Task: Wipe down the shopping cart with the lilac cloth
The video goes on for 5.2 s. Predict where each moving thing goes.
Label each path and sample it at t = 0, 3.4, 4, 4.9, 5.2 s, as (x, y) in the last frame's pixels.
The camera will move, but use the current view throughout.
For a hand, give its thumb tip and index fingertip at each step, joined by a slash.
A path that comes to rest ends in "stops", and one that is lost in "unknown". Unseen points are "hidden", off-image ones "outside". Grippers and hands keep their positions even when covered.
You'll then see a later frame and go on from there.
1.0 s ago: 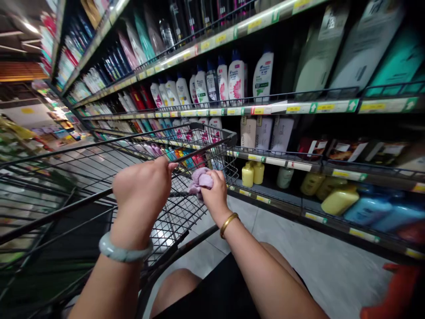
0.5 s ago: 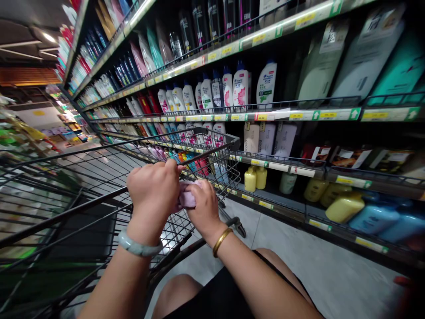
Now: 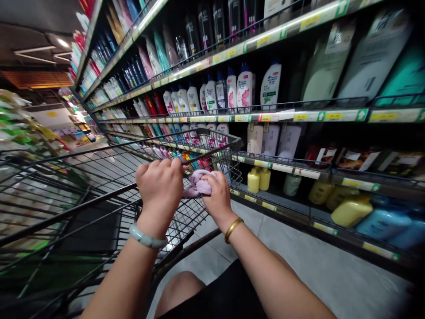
lilac cloth: (199, 183) (203, 175) (194, 176) (195, 181) (193, 176)
black wire shopping cart: (126, 204) (119, 202) (124, 204) (127, 197) (132, 195)
left hand: (183, 165)/(177, 173) (183, 163)/(184, 160) (172, 171)/(157, 176) (185, 159)/(172, 170) (188, 156)/(176, 168)
right hand: (203, 190)/(199, 183) (200, 180)/(201, 174) (198, 180)/(202, 172) (196, 184)/(199, 173) (195, 181)/(195, 171)

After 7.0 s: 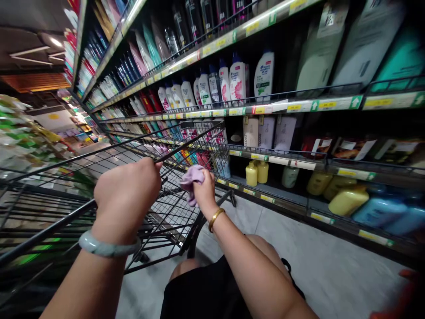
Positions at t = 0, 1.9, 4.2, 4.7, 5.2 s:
lilac cloth: (193, 180) (195, 188) (185, 188) (172, 187) (172, 194)
black wire shopping cart: (126, 195) (124, 196) hidden (103, 211) (100, 215)
left hand: (159, 164)/(145, 178) (168, 161)/(157, 161) unknown
right hand: (193, 182)/(194, 174) (199, 188)/(198, 179) (189, 190)/(189, 180) (179, 190)/(178, 180) (176, 196)/(176, 188)

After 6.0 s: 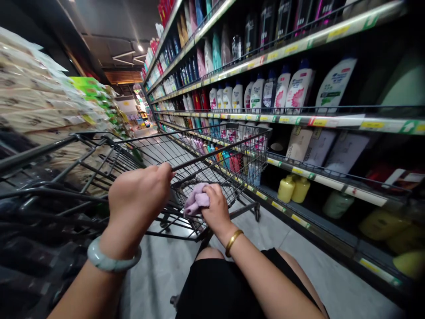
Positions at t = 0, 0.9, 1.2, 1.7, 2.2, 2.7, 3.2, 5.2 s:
lilac cloth: (196, 199) (195, 208) (198, 220) (206, 218) (196, 190) (177, 178) (141, 187) (166, 198)
black wire shopping cart: (166, 177) (148, 185) (150, 186) (157, 185) (149, 181) (141, 186) hidden (129, 191)
left hand: (169, 175)/(162, 181) (160, 175)/(156, 181) (161, 176)/(157, 180) (155, 176)/(155, 183) (147, 177)/(145, 186) (145, 179)/(139, 179) unknown
right hand: (201, 199)/(195, 191) (194, 211)/(191, 206) (198, 223)/(195, 222) (204, 220)/(202, 217) (197, 194)/(193, 188) (183, 188)/(177, 181) (154, 192)/(145, 184) (167, 201)/(167, 189)

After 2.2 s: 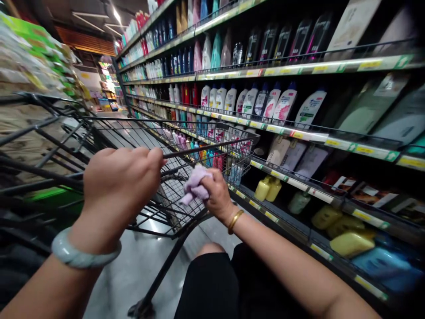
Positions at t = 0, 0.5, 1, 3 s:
lilac cloth: (196, 184) (182, 169) (145, 174) (167, 190)
black wire shopping cart: (156, 168) (145, 173) hidden (139, 175)
left hand: (155, 163)/(151, 174) (152, 164)/(142, 165) unknown
right hand: (197, 188)/(193, 182) (187, 180)/(182, 172) (159, 181)/(150, 171) (167, 193)/(168, 180)

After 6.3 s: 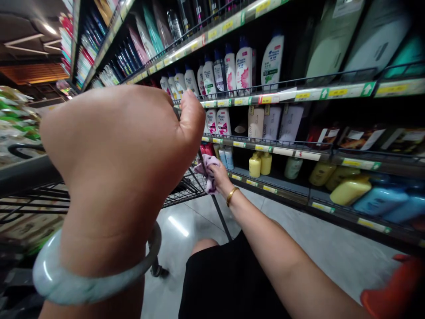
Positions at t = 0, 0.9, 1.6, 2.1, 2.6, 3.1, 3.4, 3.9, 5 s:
lilac cloth: hidden hidden hidden (136, 126) (164, 116) (168, 125) (169, 121) (209, 97) (184, 123)
black wire shopping cart: hidden (158, 163) (102, 181) (67, 199) (76, 216) (72, 213) (69, 216) (61, 217) (7, 245)

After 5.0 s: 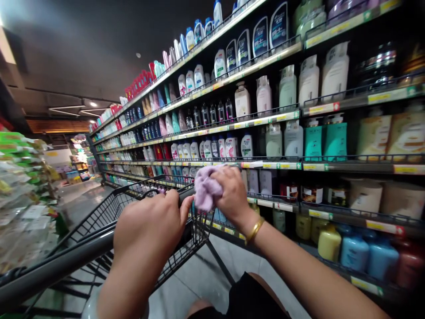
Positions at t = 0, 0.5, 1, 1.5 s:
lilac cloth: (207, 188) (202, 195) (198, 195) (205, 184)
black wire shopping cart: (146, 235) (141, 244) (147, 249) (152, 248)
left hand: (188, 202)/(169, 214) (189, 201)/(168, 214) (181, 204)/(169, 212) (152, 224)/(127, 231)
right hand: (212, 184)/(208, 179) (208, 188)/(203, 183) (201, 198)/(193, 186) (207, 184)/(205, 178)

